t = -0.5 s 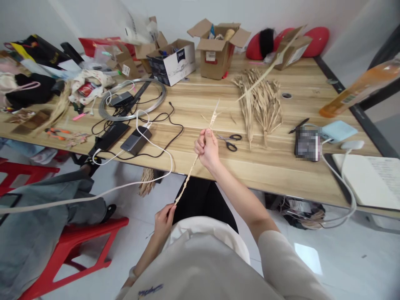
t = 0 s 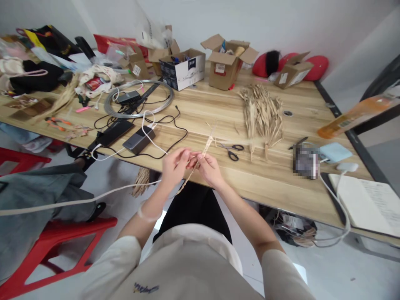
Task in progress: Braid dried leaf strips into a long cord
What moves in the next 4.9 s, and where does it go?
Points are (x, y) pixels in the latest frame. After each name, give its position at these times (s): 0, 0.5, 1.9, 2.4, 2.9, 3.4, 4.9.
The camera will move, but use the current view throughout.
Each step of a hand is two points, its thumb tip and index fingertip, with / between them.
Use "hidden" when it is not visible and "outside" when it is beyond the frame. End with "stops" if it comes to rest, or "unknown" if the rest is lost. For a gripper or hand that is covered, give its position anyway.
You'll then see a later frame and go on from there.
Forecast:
braided dried leaf cord: (194, 167) (203, 159) stops
right hand: (201, 154)/(193, 153) (213, 139)/(211, 143) (227, 133)/(226, 141) (250, 128)/(245, 129) (245, 130)/(246, 129) (245, 129)/(246, 128) (225, 142)/(221, 145)

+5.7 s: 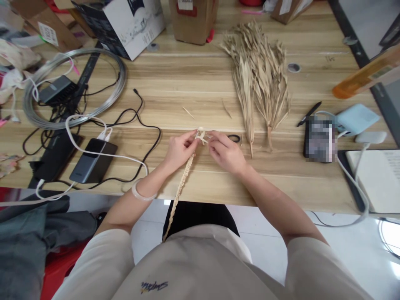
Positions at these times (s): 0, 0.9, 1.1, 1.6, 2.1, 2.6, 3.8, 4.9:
right hand: (211, 146)/(206, 150) (221, 157)/(213, 147) (222, 136)/(212, 130) (211, 148)/(203, 143) (210, 151)/(201, 148) (208, 152)/(200, 152) (207, 150)/(201, 149) (207, 148)/(200, 147)

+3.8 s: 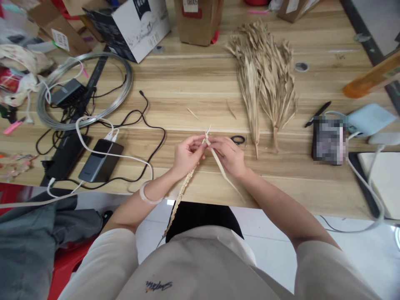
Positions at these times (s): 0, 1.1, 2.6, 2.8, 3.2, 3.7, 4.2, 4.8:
left hand: (210, 144)/(207, 137) (212, 146)/(209, 138) (214, 148)/(215, 145) (215, 149)/(216, 146) (210, 138)/(210, 148) (208, 140)/(211, 150) (212, 144)/(210, 153) (210, 143)/(208, 149)
right hand: (212, 150)/(206, 150) (212, 149)/(205, 148) (220, 134)/(223, 137) (219, 135)/(221, 139) (218, 134)/(217, 142) (222, 130)/(220, 143) (222, 129)/(222, 144) (245, 117)/(233, 121)

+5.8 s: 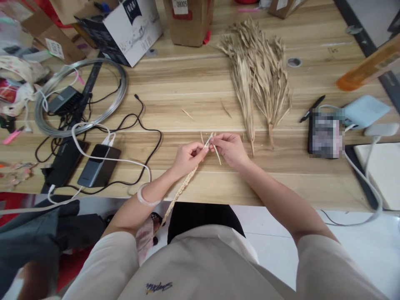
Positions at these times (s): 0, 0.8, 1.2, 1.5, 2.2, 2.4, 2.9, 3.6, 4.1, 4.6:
left hand: (209, 150)/(208, 152) (206, 147)/(205, 136) (203, 145)/(202, 136) (201, 142)/(199, 134) (204, 147)/(204, 141) (205, 149)/(205, 141) (206, 148)/(204, 136) (204, 147)/(204, 139) stops
right hand: (210, 139)/(212, 142) (210, 147)/(208, 153) (211, 149)/(210, 155) (212, 149)/(214, 159) (208, 147)/(202, 146) stops

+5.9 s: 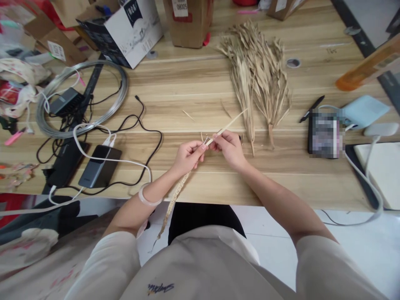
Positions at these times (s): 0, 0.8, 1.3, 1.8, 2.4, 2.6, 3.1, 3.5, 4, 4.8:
left hand: (209, 145)/(208, 150) (205, 142)/(205, 147) (209, 146)/(209, 150) (212, 152)/(213, 151) (202, 147)/(203, 134) (200, 145)/(201, 134) (200, 143)/(201, 135) (202, 143)/(202, 138) (205, 147)/(206, 142) (206, 149)/(208, 144)
right hand: (212, 134)/(214, 145) (215, 137)/(218, 133) (210, 141)/(213, 142) (213, 144)/(212, 147) (210, 148)/(209, 152) (208, 152)/(207, 154) (208, 154)/(205, 158) (209, 154)/(199, 149) (209, 150)/(201, 147) (210, 138)/(212, 141)

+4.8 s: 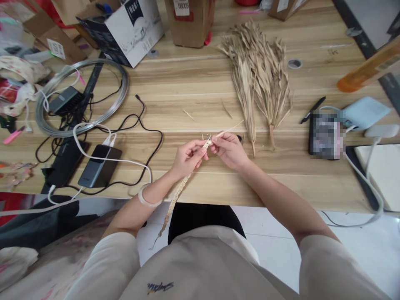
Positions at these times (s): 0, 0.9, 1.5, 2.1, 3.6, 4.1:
braided dried leaf cord: (182, 183) (179, 185) (172, 189) (173, 187) (180, 188) (179, 185)
left hand: (207, 150)/(209, 145) (207, 144)/(203, 151) (201, 139)/(197, 147) (201, 137)/(197, 146) (185, 130)/(185, 135) (185, 131)/(185, 135)
right hand: (211, 139)/(213, 142) (209, 138)/(212, 144) (322, 150)/(336, 137) (319, 150)/(328, 139) unknown

